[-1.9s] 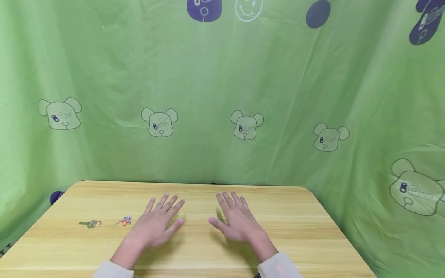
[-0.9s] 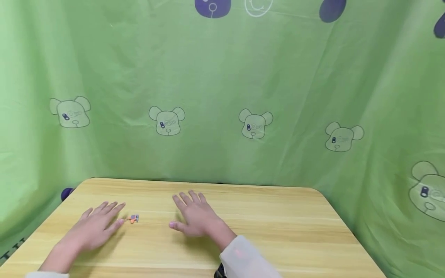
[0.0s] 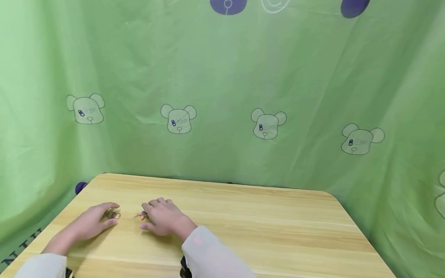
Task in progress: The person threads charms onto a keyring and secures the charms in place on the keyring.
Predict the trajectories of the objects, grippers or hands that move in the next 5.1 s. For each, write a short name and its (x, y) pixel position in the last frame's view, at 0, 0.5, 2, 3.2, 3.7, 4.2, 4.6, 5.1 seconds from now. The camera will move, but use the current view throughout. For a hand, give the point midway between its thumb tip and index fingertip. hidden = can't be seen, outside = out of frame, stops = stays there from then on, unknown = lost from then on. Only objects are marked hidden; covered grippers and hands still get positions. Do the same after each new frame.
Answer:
metal key with keyring: (111, 215) (111, 215) (110, 213) (126, 207) (148, 205) (173, 203) (192, 207) (213, 210)
small orange and blue charm: (143, 215) (143, 215) hidden hidden (184, 204) (201, 203) (210, 205) (227, 209)
left hand: (131, 212) (128, 217) (127, 216) (138, 200) (160, 196) (184, 197) (204, 199) (223, 202)
right hand: (153, 214) (151, 217) (154, 218) (169, 201) (190, 196) (206, 197) (216, 197) (233, 201)

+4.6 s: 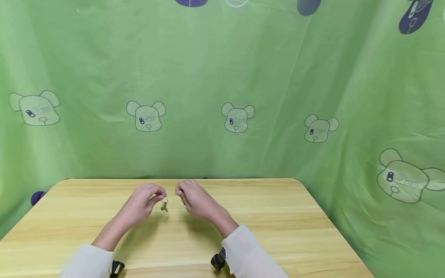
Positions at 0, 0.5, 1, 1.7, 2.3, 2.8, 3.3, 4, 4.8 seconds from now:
metal key with keyring: (164, 205) (185, 206) (192, 209) stops
small orange and blue charm: (183, 202) (200, 204) (203, 209) (201, 211) stops
left hand: (177, 196) (197, 198) (203, 199) stops
right hand: (190, 193) (206, 195) (210, 198) (210, 200) (208, 203) stops

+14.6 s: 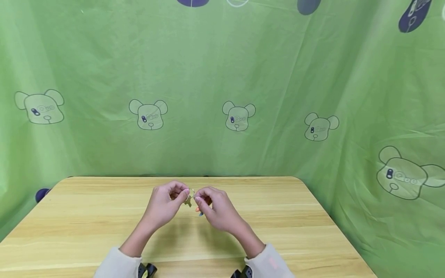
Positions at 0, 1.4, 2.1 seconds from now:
metal key with keyring: (188, 200) (191, 236) (191, 239)
small orange and blue charm: (200, 211) (205, 246) (208, 248)
left hand: (200, 190) (200, 229) (200, 236)
right hand: (206, 198) (213, 237) (216, 240)

